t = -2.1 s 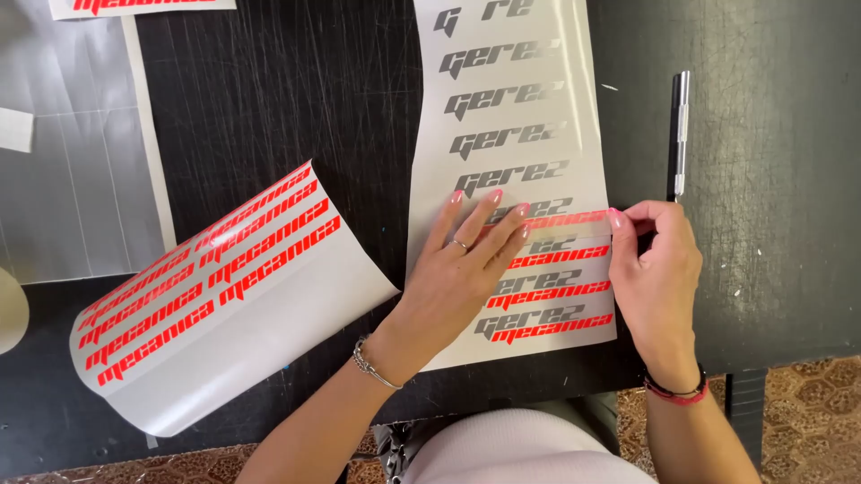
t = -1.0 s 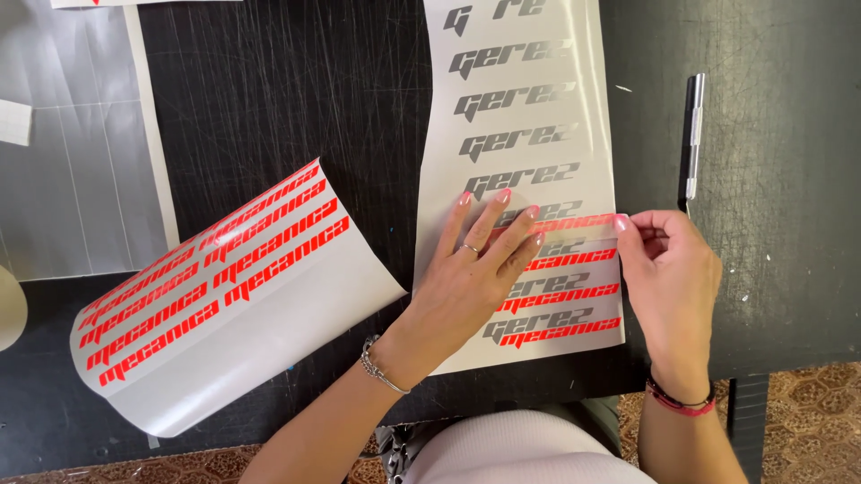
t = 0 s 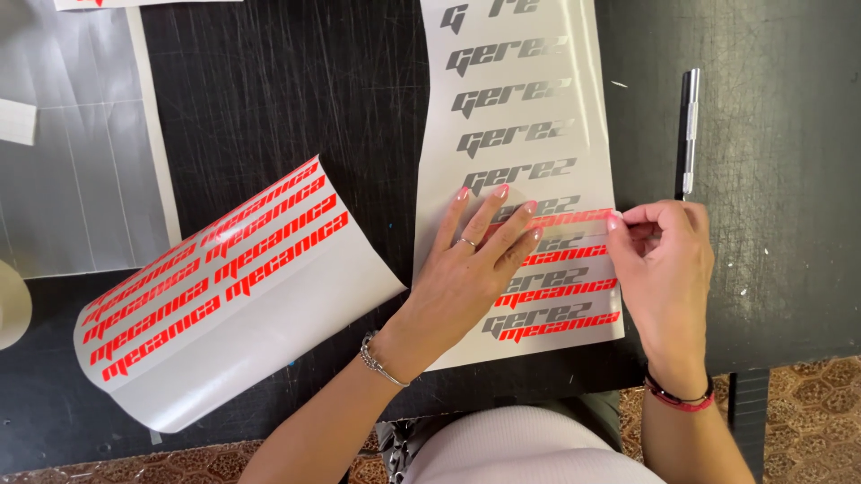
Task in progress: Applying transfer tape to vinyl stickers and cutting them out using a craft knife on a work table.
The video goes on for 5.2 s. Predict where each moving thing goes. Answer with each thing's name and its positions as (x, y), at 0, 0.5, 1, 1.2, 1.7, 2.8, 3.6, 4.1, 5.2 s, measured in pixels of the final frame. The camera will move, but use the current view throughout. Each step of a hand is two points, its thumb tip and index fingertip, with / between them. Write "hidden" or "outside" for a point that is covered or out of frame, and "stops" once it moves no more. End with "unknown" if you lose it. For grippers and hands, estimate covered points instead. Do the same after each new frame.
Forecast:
left hand: (498, 254)/(533, 228) (493, 258)/(534, 229) (492, 254)/(535, 226) (490, 253)/(535, 227) (497, 251)/(534, 228) (500, 254)/(534, 230) (481, 237)/(521, 204) (475, 248)/(455, 251) (487, 253)/(469, 231)
right hand: (615, 221)/(624, 220) (626, 217)/(628, 219) (627, 220)/(627, 224) (634, 218)/(630, 224) (626, 214)/(634, 219) (624, 213)/(658, 206) (580, 280)/(556, 227) (555, 283)/(530, 232) (492, 242)/(501, 251)

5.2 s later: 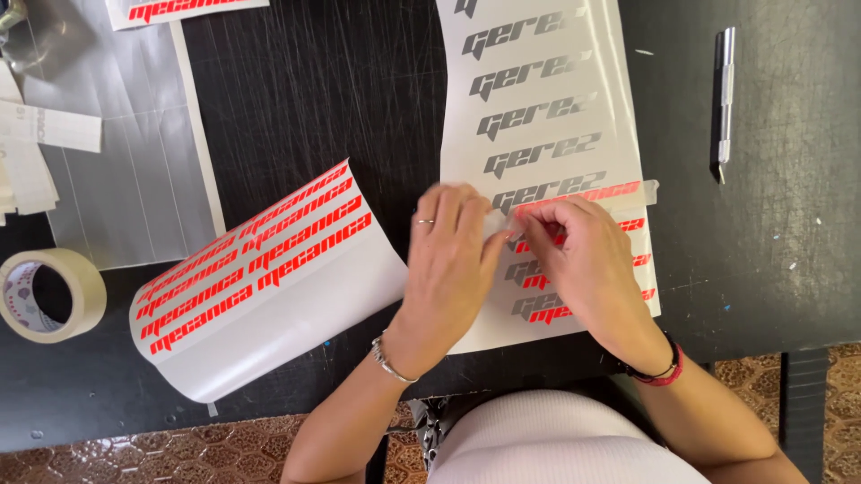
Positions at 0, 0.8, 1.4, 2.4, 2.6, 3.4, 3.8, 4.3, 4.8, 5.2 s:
strip of translucent transfer tape: (576, 203) (600, 160) (603, 164) (598, 160) (598, 156) (597, 161) (595, 163) (597, 161) (597, 165) (592, 166)
long white sheet with gray gerez decals: (538, 132) (495, 147) (503, 146) (502, 135) stops
left hand: (509, 234)/(490, 212) (590, 269)/(510, 211) (548, 250)/(535, 196) (551, 265)/(546, 212) (563, 318)/(549, 209) (561, 305)/(547, 207) (561, 307)/(547, 204) (565, 296)/(556, 200) (564, 296)/(557, 201) (566, 287)/(557, 195)
right hand: (513, 222)/(523, 231) (555, 225)/(554, 224) (561, 231)/(558, 228) (568, 224)/(575, 239) (572, 228)/(586, 243) (582, 220)/(592, 232) (579, 224)/(594, 233) (591, 223)/(599, 229) (595, 216)/(608, 221) (603, 213)/(613, 219)

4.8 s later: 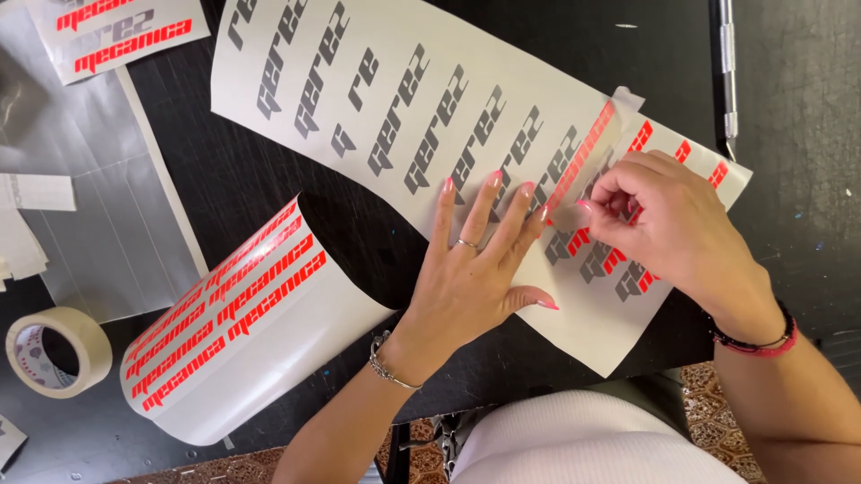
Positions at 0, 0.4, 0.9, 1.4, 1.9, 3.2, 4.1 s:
strip of translucent transfer tape: (589, 156) (584, 157) (587, 162) (585, 182) (557, 201) (552, 206) (560, 214)
long white sheet with gray gerez decals: (476, 142) (476, 142) (476, 142) (473, 150) (449, 147) (451, 149) (457, 153)
left hand: (563, 308)/(547, 204) (563, 301)/(545, 199) (566, 300)/(550, 201) (563, 303)/(542, 211) (535, 290)/(522, 207) (529, 276)/(507, 215) (528, 275)/(526, 227)
right hand: (592, 211)/(607, 216) (601, 208)/(613, 214) (605, 196)/(616, 201) (632, 188)/(641, 192) (575, 213)/(594, 227) (614, 199)/(626, 207) (622, 207)/(625, 219)

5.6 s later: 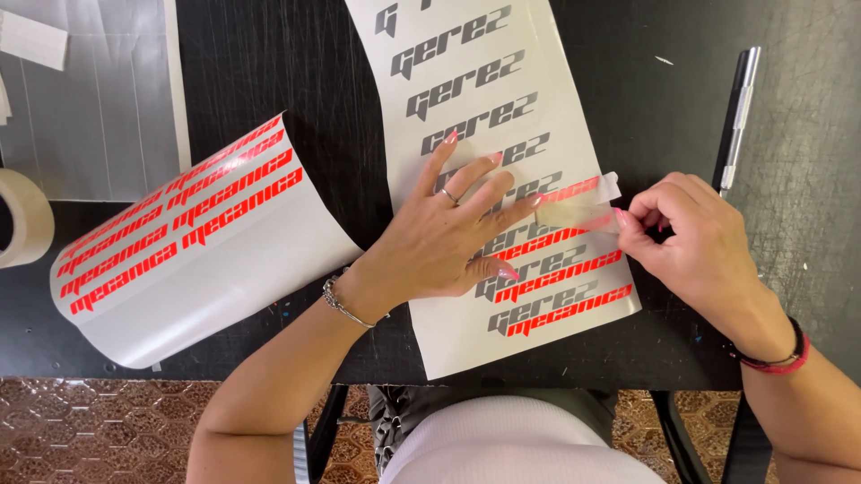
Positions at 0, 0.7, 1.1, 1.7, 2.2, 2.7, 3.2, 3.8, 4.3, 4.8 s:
strip of translucent transfer tape: (568, 212) (580, 210) (602, 203) (607, 204) (611, 208) (616, 209) (627, 204) (637, 201) (648, 197) (650, 197)
silver craft knife: (740, 121) (740, 121) (740, 121) (740, 121) (740, 121) (740, 121) (740, 121) (740, 121) (828, 88) (812, 98)
left hand: (519, 274)/(538, 198) (537, 275)/(550, 193) (536, 274)/(553, 196) (551, 263)/(562, 198) (552, 260)/(557, 197) (548, 258)/(560, 193) (548, 256)/(561, 193) (557, 266)/(575, 189) (561, 260)/(569, 194) (577, 245)/(593, 178)
right hand: (625, 213)/(642, 227) (643, 207)/(661, 221) (670, 201)/(686, 215) (662, 211)/(675, 218) (681, 213)/(691, 219) (680, 214)/(690, 222) (701, 205)/(712, 211) (690, 200)/(699, 212) (712, 195)/(721, 203) (714, 196)/(725, 206)

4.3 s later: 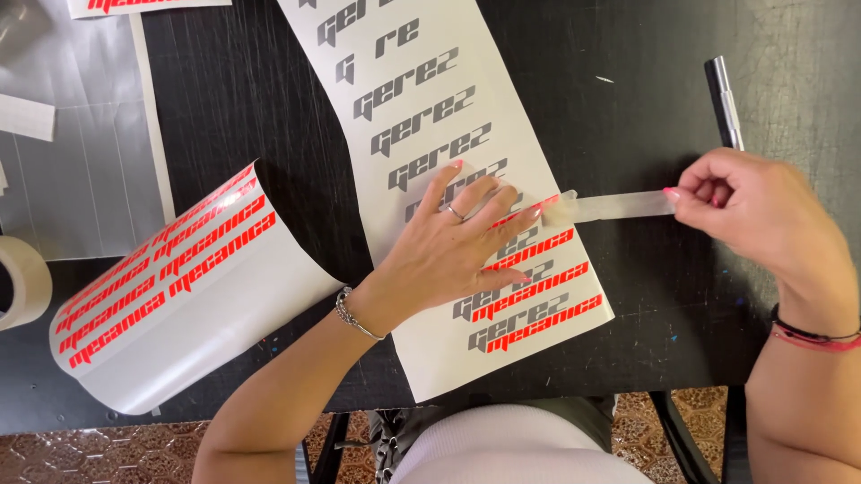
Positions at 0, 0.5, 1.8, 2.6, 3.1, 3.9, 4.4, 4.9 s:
strip of translucent transfer tape: (612, 207) (615, 207) (802, 180) (430, 274) (434, 216) (470, 222) (471, 210) (463, 215)
long white sheet with gray gerez decals: (440, 157) (419, 130) stops
silver craft knife: (729, 110) (728, 114) (750, 119) stops
left hand: (530, 277)/(529, 215) (542, 262)/(549, 198) (471, 295)/(478, 233) (422, 281)/(433, 261) (391, 187)/(414, 210) (439, 224)/(459, 212) (433, 206)/(440, 223) (430, 207)/(435, 221)
right hand: (670, 201)/(680, 208) (673, 202)/(685, 209) (784, 209)/(751, 230) (454, 268)/(437, 216) (485, 242)/(468, 224) (517, 209)/(500, 188) (537, 221)/(512, 220) (525, 213)/(513, 210)

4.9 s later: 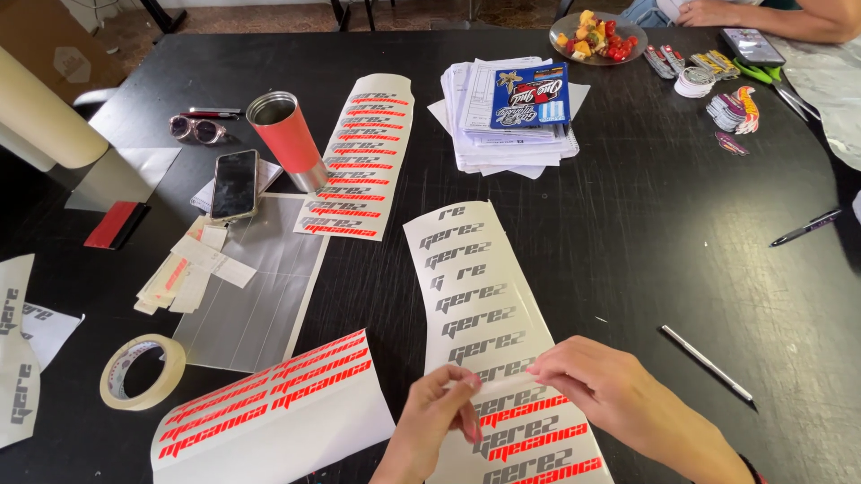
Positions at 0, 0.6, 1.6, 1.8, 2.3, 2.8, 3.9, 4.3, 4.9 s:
strip of translucent transfer tape: (503, 386) (497, 430) (372, 457) (328, 438) (352, 397) (360, 401) stops
curled white sheet with red mecanica decals: (274, 418) (274, 418) (274, 418) (274, 418) (318, 424) stops
left hand: (478, 380)/(480, 393) outside/(529, 448) (336, 463)/(328, 449) (277, 448)/(260, 437) (310, 412)/(309, 401) (312, 417)/(311, 405) stops
right hand: (548, 386)/(539, 382) (531, 393)/(519, 388) (439, 465)/(443, 460) (380, 429)/(378, 427) (386, 375)/(393, 366) (395, 376)/(406, 367) (407, 380)/(409, 370) (415, 378)/(416, 365) (419, 374)/(416, 363)

